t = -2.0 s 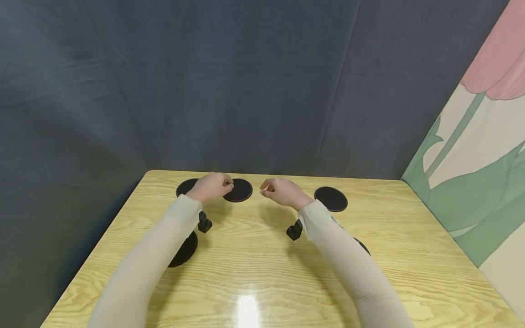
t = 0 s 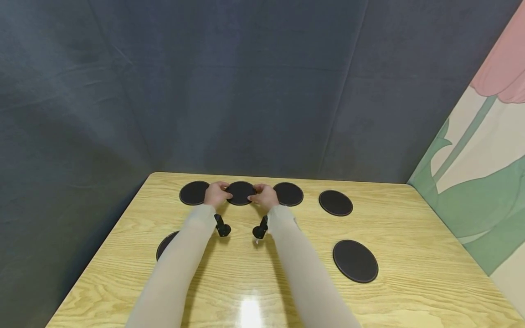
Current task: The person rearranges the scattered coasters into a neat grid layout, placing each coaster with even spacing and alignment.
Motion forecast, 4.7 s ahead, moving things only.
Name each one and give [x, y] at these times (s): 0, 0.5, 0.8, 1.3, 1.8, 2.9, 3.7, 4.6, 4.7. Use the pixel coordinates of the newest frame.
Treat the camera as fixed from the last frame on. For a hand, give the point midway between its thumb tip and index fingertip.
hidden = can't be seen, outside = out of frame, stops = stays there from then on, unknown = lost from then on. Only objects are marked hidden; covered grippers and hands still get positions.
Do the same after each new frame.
round black coaster: [240, 193] [240, 193] [241, 192] [241, 190] [240, 187] [234, 193] [232, 201] [231, 205] [231, 206]
left hand: [236, 190] [236, 189] [236, 188] [236, 186] [234, 183] [227, 190] [225, 200] stops
right hand: [256, 192] [256, 192] [257, 191] [259, 190] [257, 185] [252, 191] [250, 199] [248, 204] [248, 205]

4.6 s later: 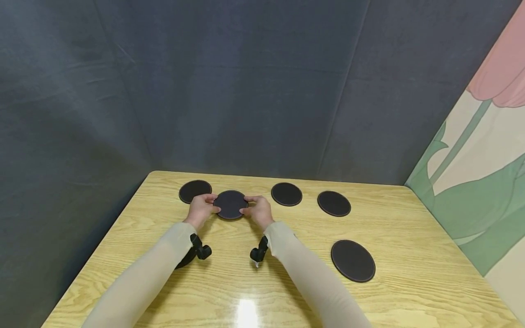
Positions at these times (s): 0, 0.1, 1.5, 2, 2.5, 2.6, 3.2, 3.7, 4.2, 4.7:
left hand: [224, 203] [224, 203] [225, 207] [225, 205] [228, 198] [231, 198] [249, 192] [264, 183] [274, 180] [276, 189]
right hand: [248, 204] [248, 204] [247, 206] [247, 205] [250, 199] [251, 198] [264, 193] [288, 184] [305, 182] [308, 187]

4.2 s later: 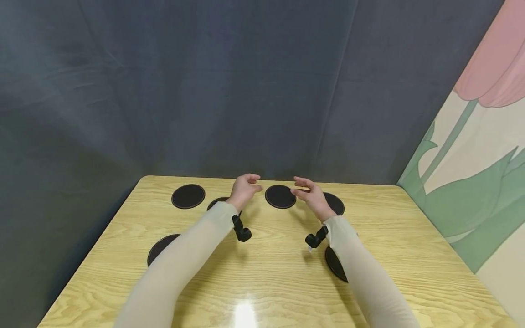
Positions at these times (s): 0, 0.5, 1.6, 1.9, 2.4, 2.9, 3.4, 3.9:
left hand: [268, 183] [270, 192] [275, 195] [277, 196] [278, 196] [276, 195] [273, 194] [272, 188]
right hand: [299, 184] [302, 188] [298, 194] [298, 194] [296, 194] [299, 194] [298, 193] [299, 187]

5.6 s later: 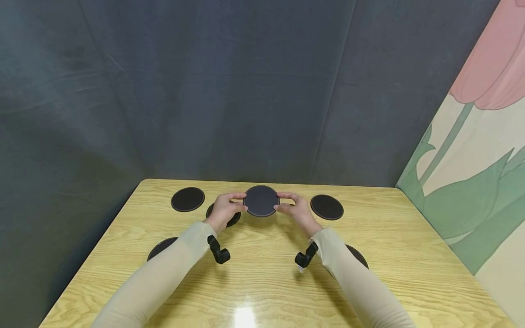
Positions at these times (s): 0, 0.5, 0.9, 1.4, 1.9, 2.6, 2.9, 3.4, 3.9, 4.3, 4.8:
round black coaster: [262, 200] [261, 208] [261, 209] [259, 211] stops
left hand: [253, 201] [253, 208] [253, 209] [252, 212] [253, 213] [254, 213] [254, 213] [255, 214] [255, 214] [254, 209] [260, 198]
right hand: [281, 200] [280, 206] [279, 209] [278, 211] [277, 212] [277, 214] [277, 215] [277, 215] [277, 214] [278, 209] [285, 199]

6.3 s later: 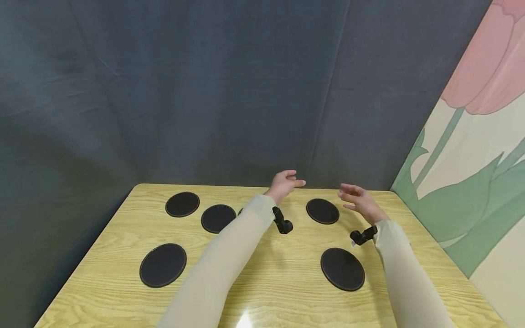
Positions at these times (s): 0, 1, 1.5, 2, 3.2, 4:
round black coaster: [322, 211] [322, 211] [323, 211] [322, 211] [310, 195] [295, 195]
left hand: [307, 176] [314, 201] [314, 204] [317, 205] [301, 190] [287, 195]
right hand: [346, 189] [345, 205] [341, 206] [339, 207] [330, 196] [317, 195]

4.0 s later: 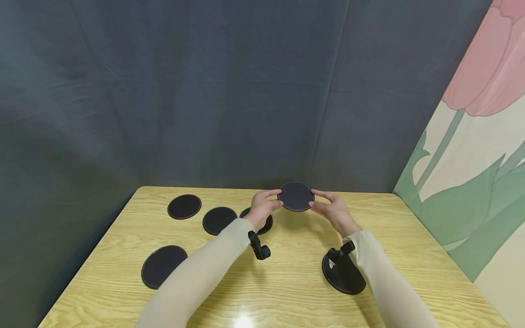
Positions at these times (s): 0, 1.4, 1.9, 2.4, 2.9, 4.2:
round black coaster: [295, 197] [291, 216] [292, 218] stops
left hand: [288, 197] [284, 216] stops
right hand: [318, 197] [310, 216] [312, 219] [310, 219] [310, 220] [310, 224]

